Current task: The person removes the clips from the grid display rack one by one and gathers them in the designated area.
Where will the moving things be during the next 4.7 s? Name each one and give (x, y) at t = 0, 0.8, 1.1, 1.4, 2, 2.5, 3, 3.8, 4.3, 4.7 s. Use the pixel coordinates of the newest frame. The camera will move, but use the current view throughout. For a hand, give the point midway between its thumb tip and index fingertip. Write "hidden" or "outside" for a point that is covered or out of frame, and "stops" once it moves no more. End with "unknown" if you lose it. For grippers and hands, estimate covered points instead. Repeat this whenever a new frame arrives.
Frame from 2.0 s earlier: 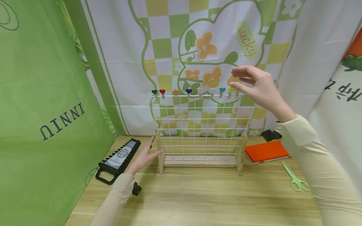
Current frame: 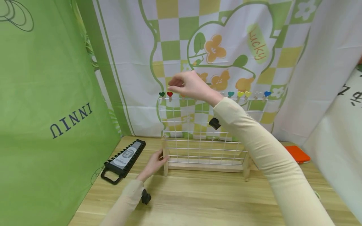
dark green heart clip: (162, 95) (162, 95) (162, 95) (162, 95) (162, 84) (174, 99) (182, 123) (180, 169) (178, 183) (176, 184)
right hand: (172, 89) (164, 94) (164, 93) (164, 92) (165, 83) (178, 98) (185, 121) (183, 167) (181, 179) (178, 180)

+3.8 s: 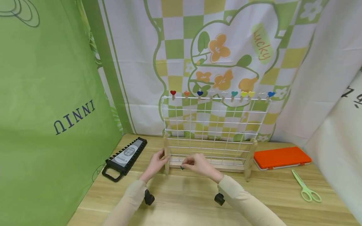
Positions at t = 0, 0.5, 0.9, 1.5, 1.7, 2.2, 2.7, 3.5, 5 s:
dark green heart clip: (182, 168) (180, 182) (177, 183) stops
right hand: (185, 166) (182, 178) (180, 179) (179, 178) (180, 176) (185, 142) (181, 101) (176, 92) (178, 95)

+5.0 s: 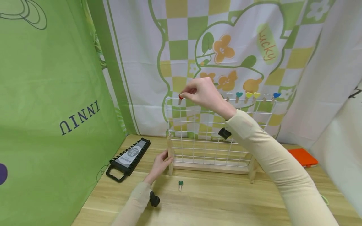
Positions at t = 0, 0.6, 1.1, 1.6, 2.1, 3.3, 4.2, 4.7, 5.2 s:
red heart clip: (180, 98) (188, 129) (190, 167) (188, 183) stops
right hand: (183, 96) (191, 128) (192, 165) (190, 180) (190, 181) (193, 146) (193, 95) (192, 94) (193, 89)

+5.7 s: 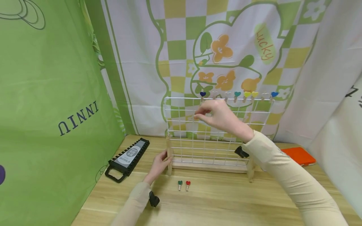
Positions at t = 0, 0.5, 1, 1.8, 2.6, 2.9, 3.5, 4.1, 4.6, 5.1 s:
orange heart clip: (196, 118) (197, 159) (196, 181) (194, 185) stops
navy blue heart clip: (203, 95) (203, 95) (203, 95) (203, 95) (203, 95) (203, 95) (203, 95) (203, 93) (206, 118) (203, 168)
right hand: (197, 117) (198, 156) (197, 177) (196, 181) (204, 126) (209, 96) (205, 94) (206, 90) (208, 117) (205, 165)

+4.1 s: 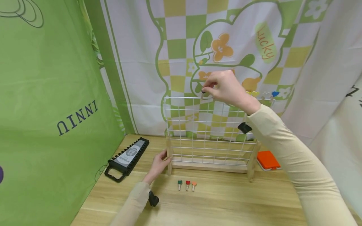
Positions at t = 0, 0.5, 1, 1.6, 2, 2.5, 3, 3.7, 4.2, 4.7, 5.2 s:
navy blue heart clip: (203, 93) (206, 118) (203, 168) (201, 185) stops
white heart clip: (215, 95) (215, 95) (215, 95) (215, 95) (215, 95) (215, 95) (215, 95) (214, 94) (214, 94) (214, 90) (212, 122)
right hand: (206, 90) (208, 117) (205, 165) (203, 181) (202, 181) (203, 179) (207, 140) (217, 93) (216, 93) (218, 89) (215, 121)

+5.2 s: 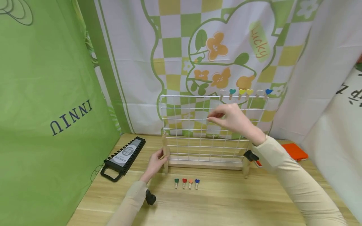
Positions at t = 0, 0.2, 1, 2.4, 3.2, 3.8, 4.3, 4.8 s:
white heart clip: (208, 121) (203, 138) (203, 182) stops
white heart clip: (222, 93) (222, 93) (222, 93) (222, 93) (222, 93) (222, 93) (223, 103) (217, 155)
right hand: (210, 120) (206, 138) (205, 178) (210, 161) (227, 90) (225, 92) (227, 101) (219, 152)

